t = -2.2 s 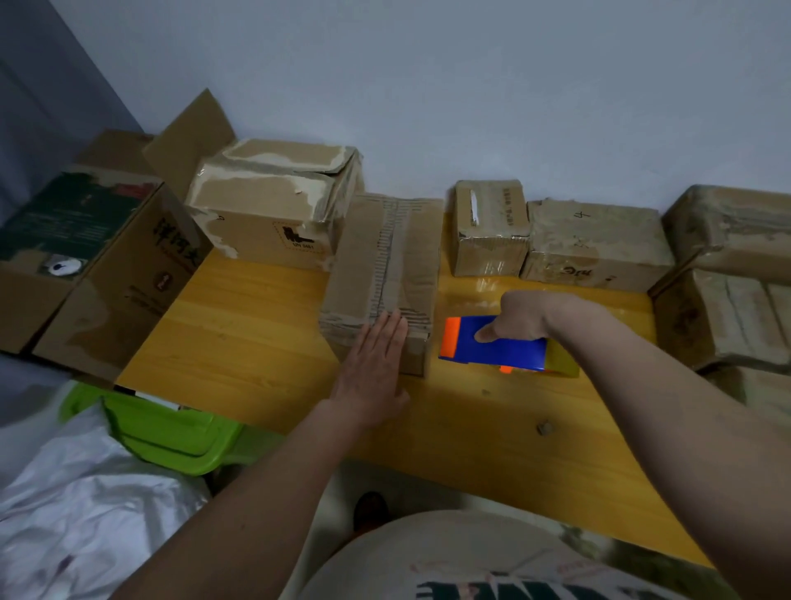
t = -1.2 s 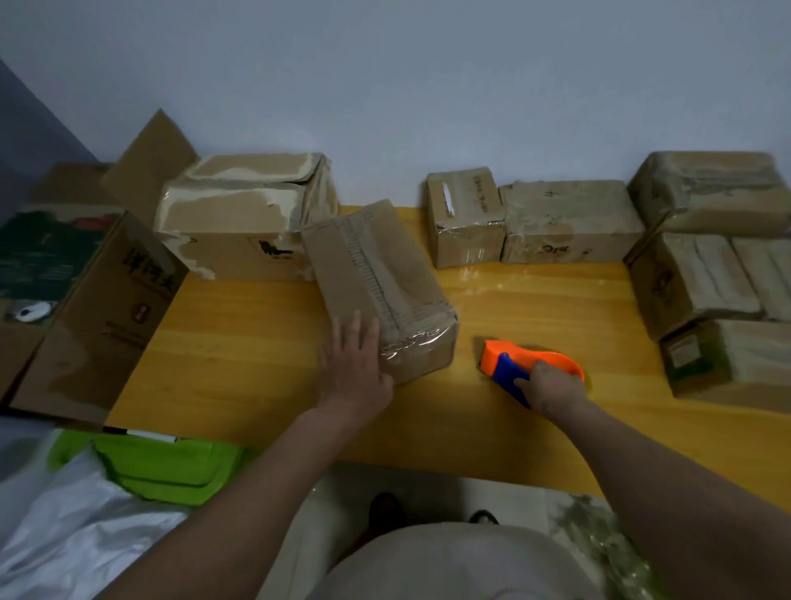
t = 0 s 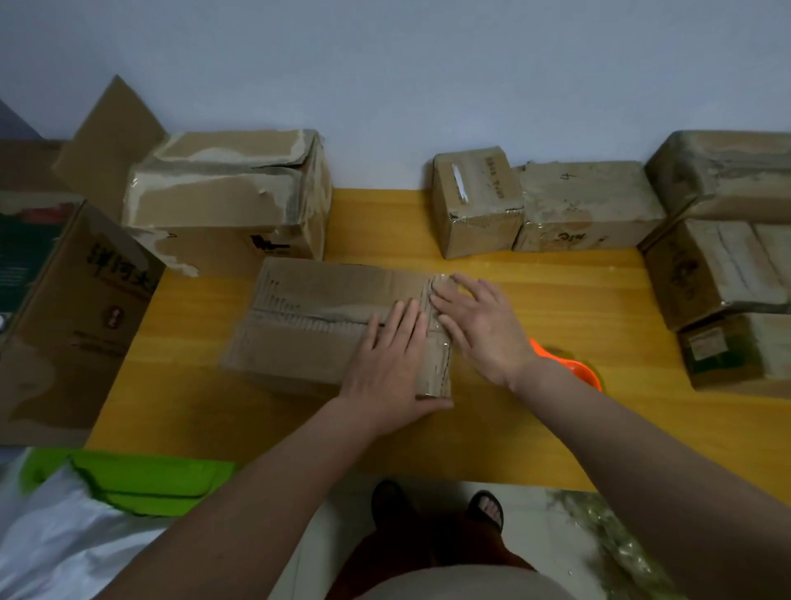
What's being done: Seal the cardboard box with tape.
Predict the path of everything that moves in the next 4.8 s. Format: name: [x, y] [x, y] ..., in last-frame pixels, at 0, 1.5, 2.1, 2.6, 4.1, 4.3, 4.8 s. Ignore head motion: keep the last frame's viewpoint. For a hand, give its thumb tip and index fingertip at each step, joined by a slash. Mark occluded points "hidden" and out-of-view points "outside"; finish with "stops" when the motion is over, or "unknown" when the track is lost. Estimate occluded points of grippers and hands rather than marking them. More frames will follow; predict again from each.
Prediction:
left hand: [457, 399]/[422, 306] [446, 360]/[425, 285] [447, 357]/[422, 282] [450, 362]/[424, 286] [441, 303]/[424, 255] [440, 302]/[423, 255] [439, 300]/[416, 253]
right hand: [444, 313]/[436, 302] [448, 378]/[454, 347] [441, 321]/[436, 311] [443, 271]/[443, 261] [425, 260]/[441, 248] [432, 267]/[439, 257] [449, 276]/[441, 260]

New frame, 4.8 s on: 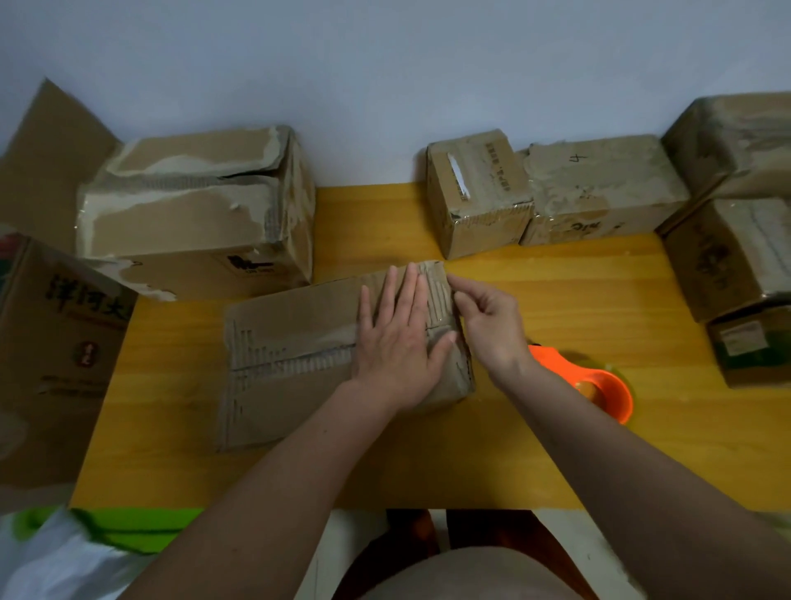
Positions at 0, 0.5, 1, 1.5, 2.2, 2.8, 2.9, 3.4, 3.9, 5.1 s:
brown cardboard box with taped center seam: [342, 356] [343, 357] [336, 361] [366, 389] [396, 398] [389, 375] [394, 374] [407, 366] [432, 364] [432, 364]
orange and blue tape dispenser: [583, 384] [583, 384] [583, 384] [583, 384] [583, 384] [583, 384] [583, 384] [581, 388] [627, 340] [664, 318]
left hand: [452, 327]/[419, 270] [441, 322]/[408, 273] [443, 321]/[409, 272] [369, 319]/[334, 271] [417, 510]/[426, 377] [522, 421]/[497, 329] [526, 402]/[516, 325] [533, 374]/[511, 305] [537, 342]/[517, 309] [573, 242]/[572, 244]
right hand: [459, 292]/[447, 274] [415, 244]/[410, 267] [461, 370]/[467, 339] [467, 291]/[464, 298] [423, 319]/[437, 296] [513, 310]/[506, 288] [520, 299]/[510, 282] [548, 413]/[578, 391] [619, 358]/[601, 351] [650, 339]/[601, 317]

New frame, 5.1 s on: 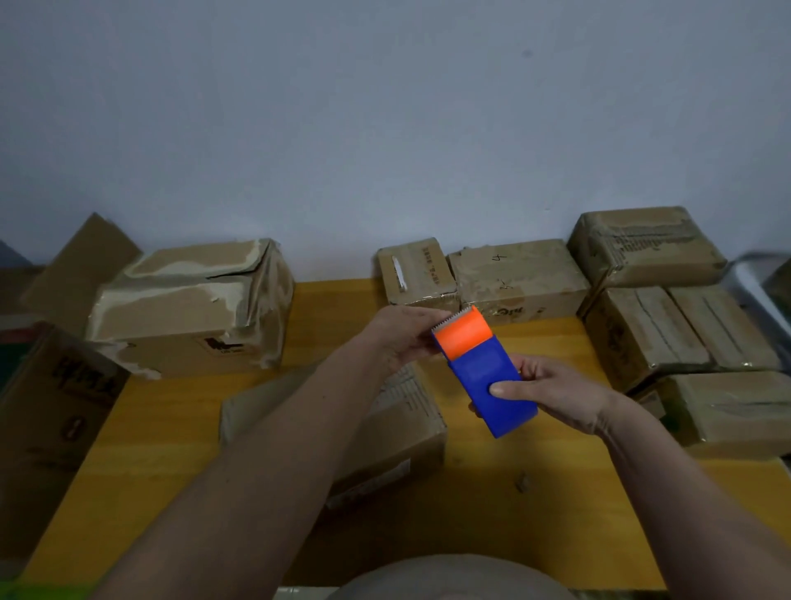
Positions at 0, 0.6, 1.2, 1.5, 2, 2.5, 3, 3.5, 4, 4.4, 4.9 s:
brown cardboard box with taped center seam: [365, 433] [365, 433] [365, 433] [365, 433] [365, 433] [365, 433] [340, 427] [349, 439] [327, 435] [326, 434] [329, 444]
orange and blue tape dispenser: [486, 374] [464, 389] [448, 384] [442, 379] [439, 378] [442, 378] [446, 382] [484, 461] [487, 476] [487, 492] [517, 538]
left hand: [450, 321]/[451, 323] [410, 312]/[407, 312] [404, 311]/[404, 313] [401, 322]/[399, 325] [401, 323]/[390, 345] [404, 329]/[413, 324] [393, 357]/[410, 327] [398, 358]/[412, 329] [415, 455]/[424, 383] [428, 444]/[428, 381] [426, 432]/[427, 380]
right hand: [489, 392]/[472, 379] [458, 386]/[454, 396] [429, 368]/[442, 389] [414, 354]/[436, 379] [415, 358]/[435, 382] [423, 359]/[436, 387] [430, 362]/[443, 393] [462, 436]/[479, 476] [468, 451]/[479, 482] [464, 470]/[480, 498] [500, 513]/[504, 540]

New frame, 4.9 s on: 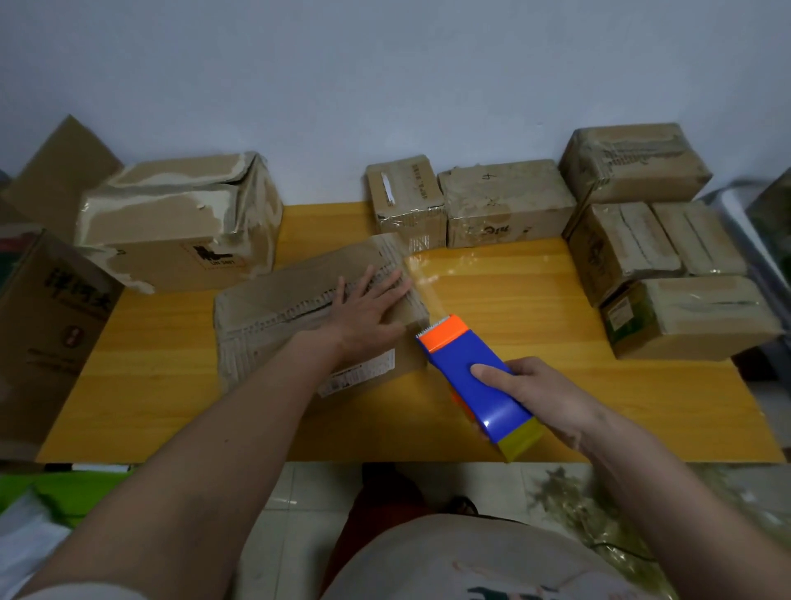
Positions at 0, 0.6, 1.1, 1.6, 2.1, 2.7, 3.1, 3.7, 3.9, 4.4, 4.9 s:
brown cardboard box with taped center seam: [315, 324] [320, 318] [306, 339] [305, 337] [299, 332] [295, 334] [293, 333] [294, 331] [296, 332] [297, 334] [291, 322]
orange and blue tape dispenser: [481, 385] [499, 400] [470, 366] [517, 329] [510, 347] stops
left hand: [407, 320]/[410, 276] [430, 310]/[409, 263] [428, 305]/[382, 260] [417, 314]/[377, 260] [415, 313]/[368, 261] [410, 315]/[368, 263] [403, 319]/[372, 267] [395, 315]/[388, 285] [391, 303]/[367, 263] stops
right hand: [468, 371]/[472, 397] [484, 384]/[482, 408] [447, 343]/[471, 356] [502, 348]/[524, 340] [467, 326]/[470, 332] [413, 302]/[400, 316] [396, 296]/[387, 282] [405, 294]/[392, 300] [388, 276]/[385, 267] [389, 274]/[384, 257] [398, 261]/[393, 230]

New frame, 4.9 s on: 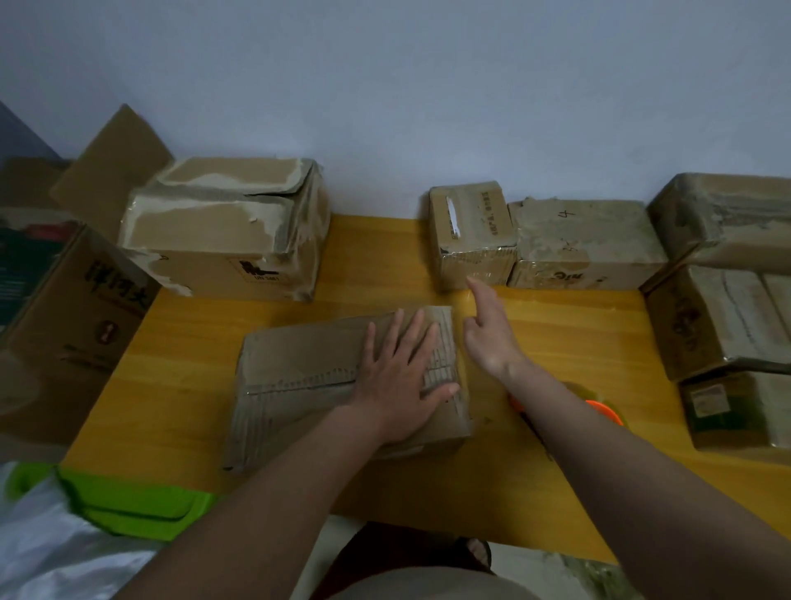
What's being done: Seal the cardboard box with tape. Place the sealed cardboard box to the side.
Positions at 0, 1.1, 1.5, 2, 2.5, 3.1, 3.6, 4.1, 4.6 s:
brown cardboard box with taped center seam: [347, 387] [342, 375] [338, 375] [342, 374] [336, 371] [333, 327] [340, 258] [356, 214] [354, 217]
left hand: [457, 380]/[436, 318] [431, 360]/[421, 311] [430, 362]/[420, 313] [372, 355]/[356, 294] [244, 379]/[232, 358] [271, 376]/[230, 353] [327, 323]/[273, 269] [361, 262]/[307, 229] [228, 242]/[202, 219]
right hand: [467, 317]/[464, 278] [431, 288]/[425, 313] [441, 381]/[457, 358] [452, 381]/[464, 368] [452, 361]/[444, 364] [397, 310]/[439, 305] [342, 302]/[388, 254] [385, 284]/[386, 227] [270, 246]/[277, 206]

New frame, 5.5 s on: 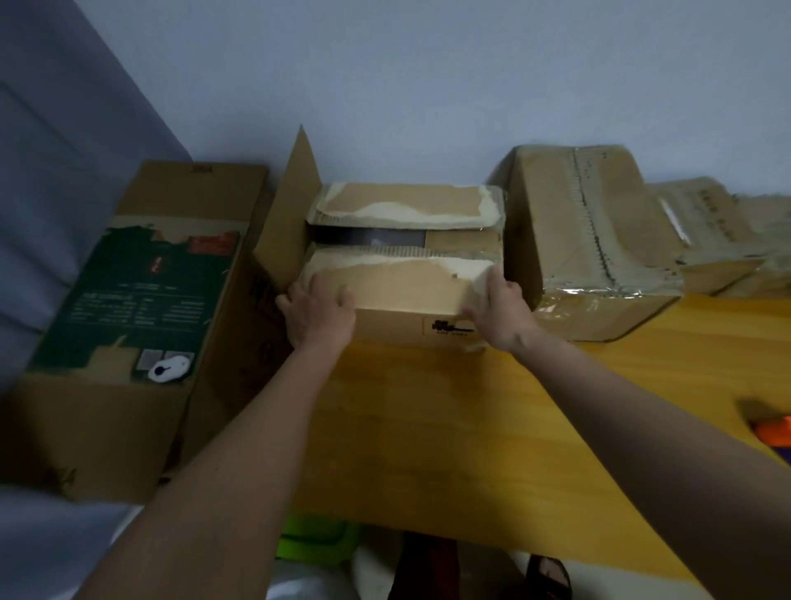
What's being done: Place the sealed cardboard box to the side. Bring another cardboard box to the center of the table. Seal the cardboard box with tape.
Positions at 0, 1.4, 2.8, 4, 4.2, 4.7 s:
cardboard box with torn, pale-patched flaps: [402, 257] [689, 444] [734, 447] [710, 454] [702, 446] [725, 463]
left hand: [344, 285]/[315, 273] [674, 525]/[606, 497] [741, 588]/[670, 446] [764, 515]/[685, 437] [719, 478]/[664, 423] [708, 506]/[691, 408]
right hand: [467, 304]/[487, 268] outside outside outside outside outside

